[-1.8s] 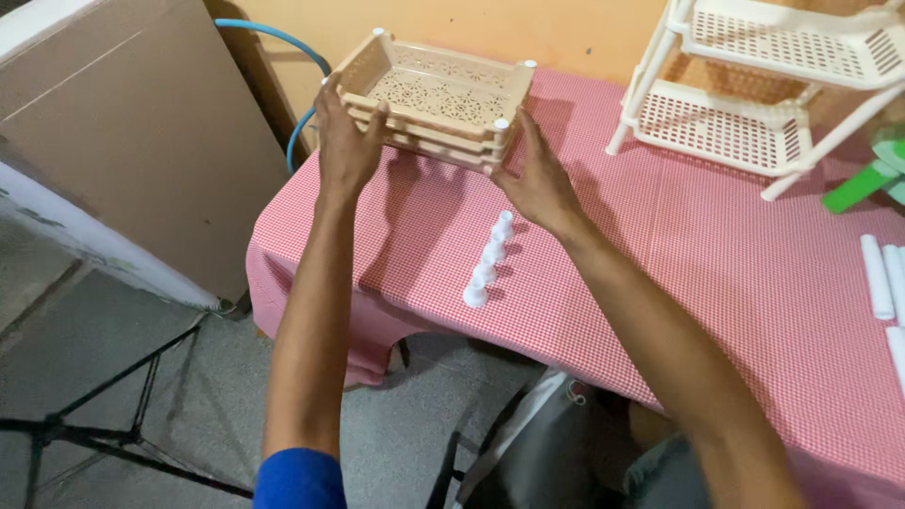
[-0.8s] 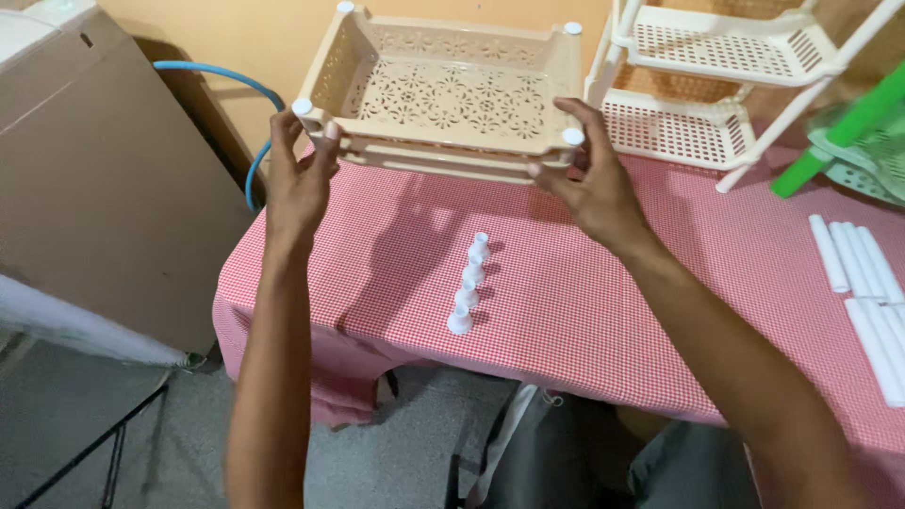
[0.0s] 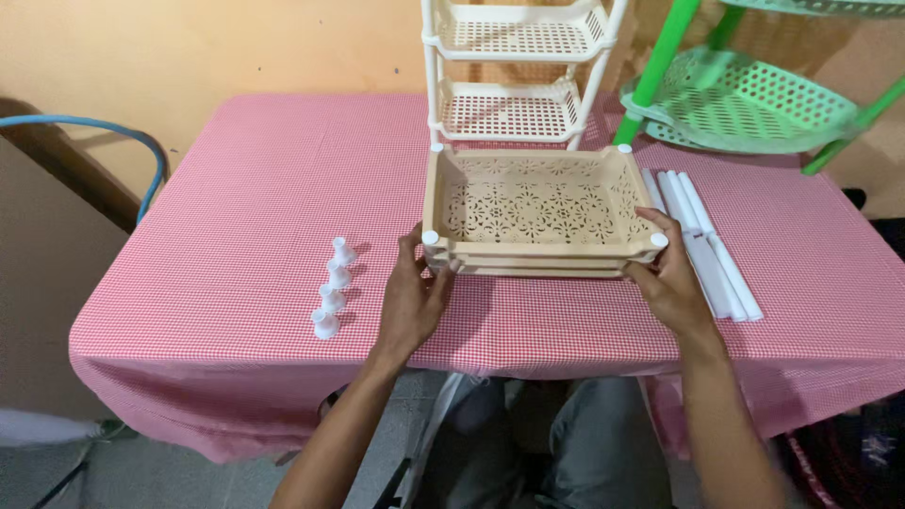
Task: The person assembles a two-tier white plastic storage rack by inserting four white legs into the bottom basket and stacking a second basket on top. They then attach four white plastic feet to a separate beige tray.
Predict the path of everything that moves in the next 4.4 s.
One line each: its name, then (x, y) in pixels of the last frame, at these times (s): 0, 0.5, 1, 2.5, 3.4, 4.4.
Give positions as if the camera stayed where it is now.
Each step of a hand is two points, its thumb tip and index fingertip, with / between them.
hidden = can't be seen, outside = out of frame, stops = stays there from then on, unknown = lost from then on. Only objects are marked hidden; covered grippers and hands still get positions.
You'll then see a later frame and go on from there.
left hand: (451, 264)/(428, 224) (430, 257)/(424, 237) (428, 261)/(417, 243) (427, 155)/(435, 141) (428, 157)/(447, 149) (403, 156)/(410, 155)
right hand: (621, 264)/(636, 209) (638, 255)/(641, 241) (653, 255)/(659, 242) (622, 140)/(616, 141) (620, 142)/(620, 145) (657, 177)/(642, 163)

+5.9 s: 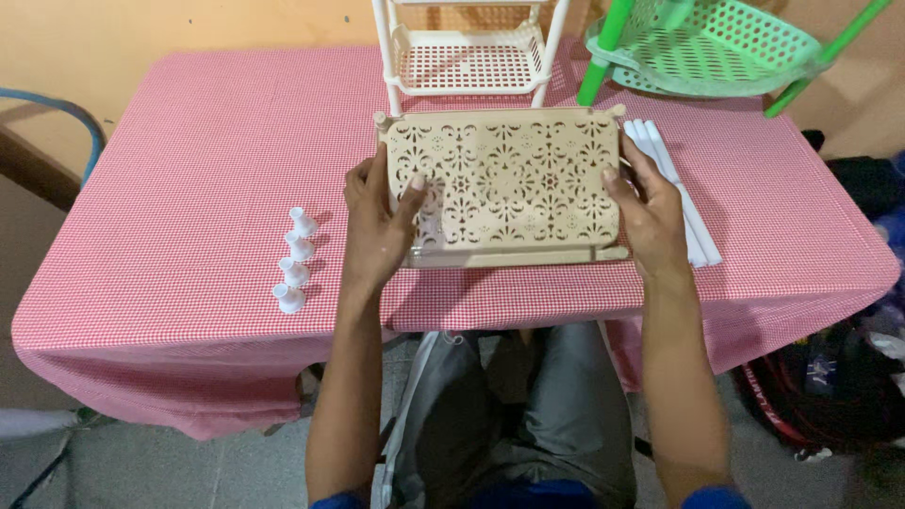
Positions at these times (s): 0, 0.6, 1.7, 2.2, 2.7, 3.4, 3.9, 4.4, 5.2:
beige perforated tray: (503, 185) (492, 179) (508, 183) (499, 181) (499, 175) (501, 183) (503, 176) (523, 190) (564, 236)
stack of nested beige trays: (509, 252) (493, 245) (508, 254) (499, 250) (497, 245) (495, 253) (495, 253) (481, 224) (462, 186)
left hand: (423, 179)/(386, 139) (417, 241)/(371, 195) (416, 263)/(384, 220) (383, 147)/(384, 149) (384, 149)/(395, 144) (384, 141)/(383, 151) (387, 126)/(387, 146) (395, 129)/(389, 159) (383, 182)/(391, 198)
right hand: (603, 172)/(615, 135) (620, 200)/(624, 171) (611, 238)/(626, 210) (611, 129)/(595, 138) (594, 131)/(592, 116) (587, 133)/(586, 126) (594, 130)/(585, 134) (637, 150)/(623, 161) (644, 200)/(621, 205)

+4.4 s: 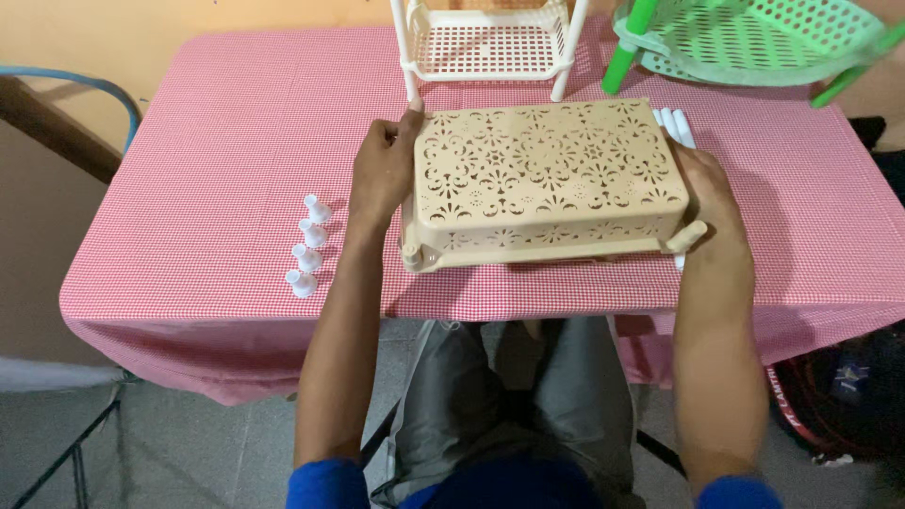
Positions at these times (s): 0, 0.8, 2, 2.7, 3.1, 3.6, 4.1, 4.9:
beige perforated tray: (546, 177) (587, 226) (567, 212) (536, 234) (534, 251) (526, 264) (516, 204) (506, 211)
stack of nested beige trays: (501, 211) (484, 171) (369, 90) (261, 45) (275, 46) (287, 53) (296, 65) (296, 65)
left hand: (417, 111)/(411, 141) (404, 165)/(411, 181) (245, 65)/(259, 50) (167, 21)/(181, 9) (198, 36)/(202, 35) (190, 39)/(198, 47) (299, 160)/(258, 82) (462, 270)/(431, 215)
right hand: (669, 138)/(653, 148) (674, 191)/(649, 195) (643, 152)/(615, 163) (627, 183)/(609, 199) (624, 203)/(633, 203) (641, 227)/(640, 227) (617, 229)/(636, 195) (537, 292)/(571, 228)

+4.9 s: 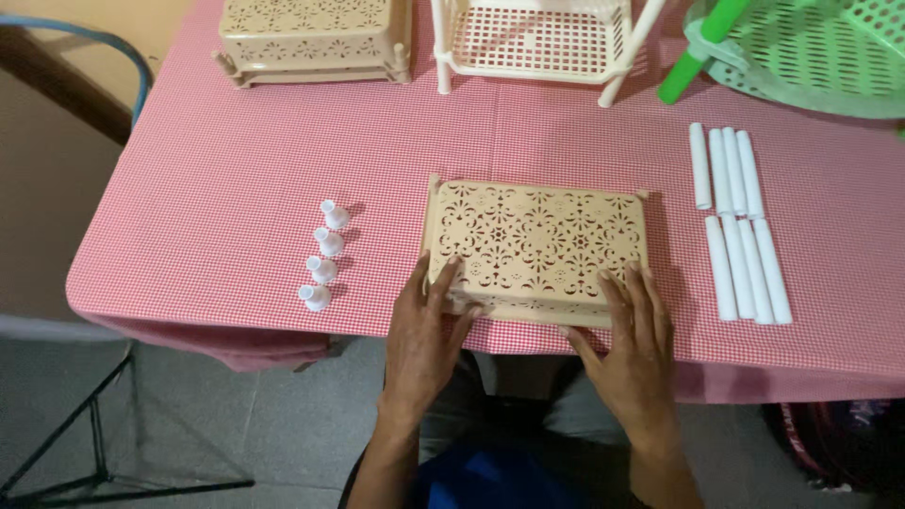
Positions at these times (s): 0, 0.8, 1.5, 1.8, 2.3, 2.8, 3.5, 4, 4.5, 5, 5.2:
white plastic foot: (314, 296) (319, 295) (476, 322) (576, 347) (617, 352) (617, 349) (614, 351) (632, 351) (631, 366) (665, 355) (686, 344)
left hand: (481, 313)/(452, 255) (334, 301)/(282, 293) (474, 347)/(455, 318) (582, 379)/(569, 325) (608, 369)/(599, 330) (619, 382)/(628, 341) (621, 390)/(614, 350) (617, 373)/(617, 349) (617, 368)/(624, 343) (670, 383)/(668, 334) (674, 369)/(685, 324)
right hand: (562, 337)/(609, 276) (417, 387)/(414, 340) (480, 340)/(487, 308) (585, 350)/(589, 326) (642, 363)/(638, 358) (635, 362)/(638, 331) (630, 367)/(628, 358) (644, 372)/(660, 335) (623, 389)/(647, 353) (665, 376)/(689, 343) (674, 358)/(703, 331)

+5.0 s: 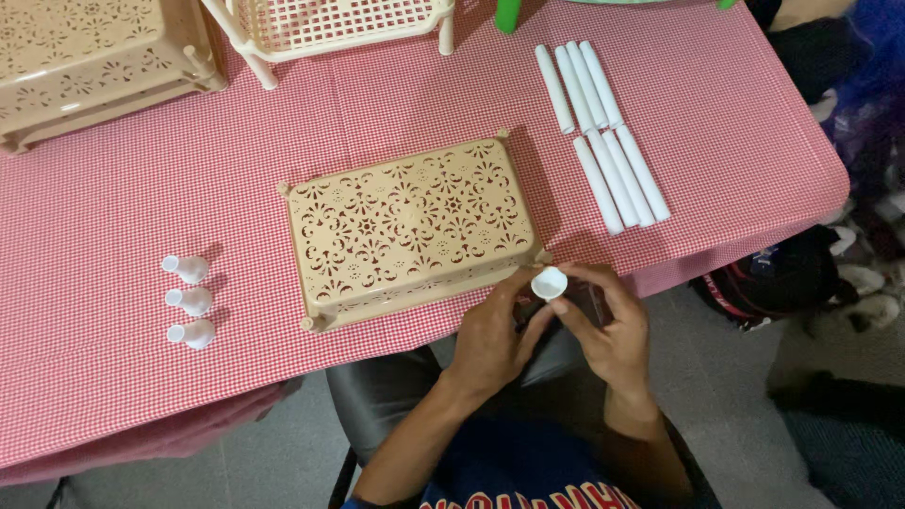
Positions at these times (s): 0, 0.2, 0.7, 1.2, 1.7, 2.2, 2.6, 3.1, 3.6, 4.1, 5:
white plastic foot: (549, 284) (564, 267) (554, 256) (551, 253) (538, 257) stops
white plastic foot: (191, 334) (191, 334) (191, 334) (191, 334) (191, 334) (186, 317) (233, 330) (410, 304) (435, 302) (422, 302) (398, 310)
left hand: (557, 309)/(538, 265) (557, 296)/(547, 252) (549, 297)/(526, 249) (549, 303)/(517, 258) (324, 346)/(297, 337) (173, 336)/(110, 335) (204, 361)/(180, 355) (395, 331)/(372, 312) (429, 314)/(406, 292) (416, 328)/(391, 302) (402, 333)/(358, 289)
right hand: (552, 304)/(564, 266) (556, 284)/(572, 251) (551, 272)/(564, 235) (555, 275)/(568, 232) (356, 356)/(339, 332) (207, 353)/(178, 341) (240, 363)/(217, 333) (419, 317)/(412, 264) (441, 325)/(443, 298) (430, 328)/(433, 302) (414, 336)/(418, 307)

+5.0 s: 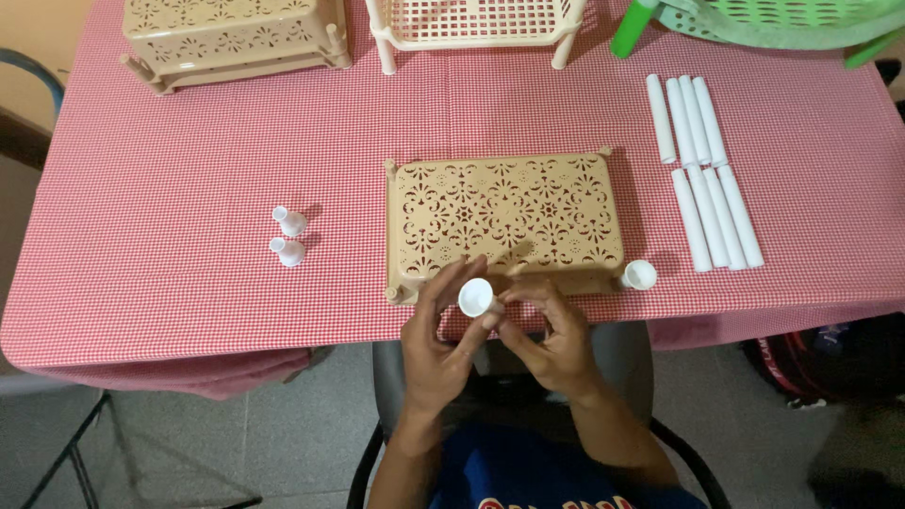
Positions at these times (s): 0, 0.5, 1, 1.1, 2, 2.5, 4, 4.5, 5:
beige perforated tray: (505, 221) (505, 221) (505, 221) (505, 221) (505, 221) (505, 224) (544, 194) (504, 206) (507, 199)
white plastic foot: (638, 274) (638, 274) (638, 274) (638, 274) (638, 274) (639, 280) (467, 281) (380, 221) (373, 188)
white plastic foot: (477, 297) (417, 300) (393, 285) (392, 285) (396, 286) (388, 290) (493, 77) (540, 76) (567, 84)
left hand: (495, 316)/(463, 265) (429, 311)/(396, 274) (394, 300)/(371, 275) (394, 299)/(369, 278) (403, 306)/(370, 277) (446, 330)/(436, 320) (467, 305)/(459, 277) (453, 294)/(403, 255) (458, 311)/(429, 277)
right hand: (498, 323)/(507, 296) (457, 326)/(443, 298) (420, 312)/(402, 271) (414, 310)/(392, 272) (459, 318)/(442, 283) (623, 276)/(636, 251) (606, 308)/(609, 295) (549, 318)/(543, 282) (635, 205)/(637, 184)

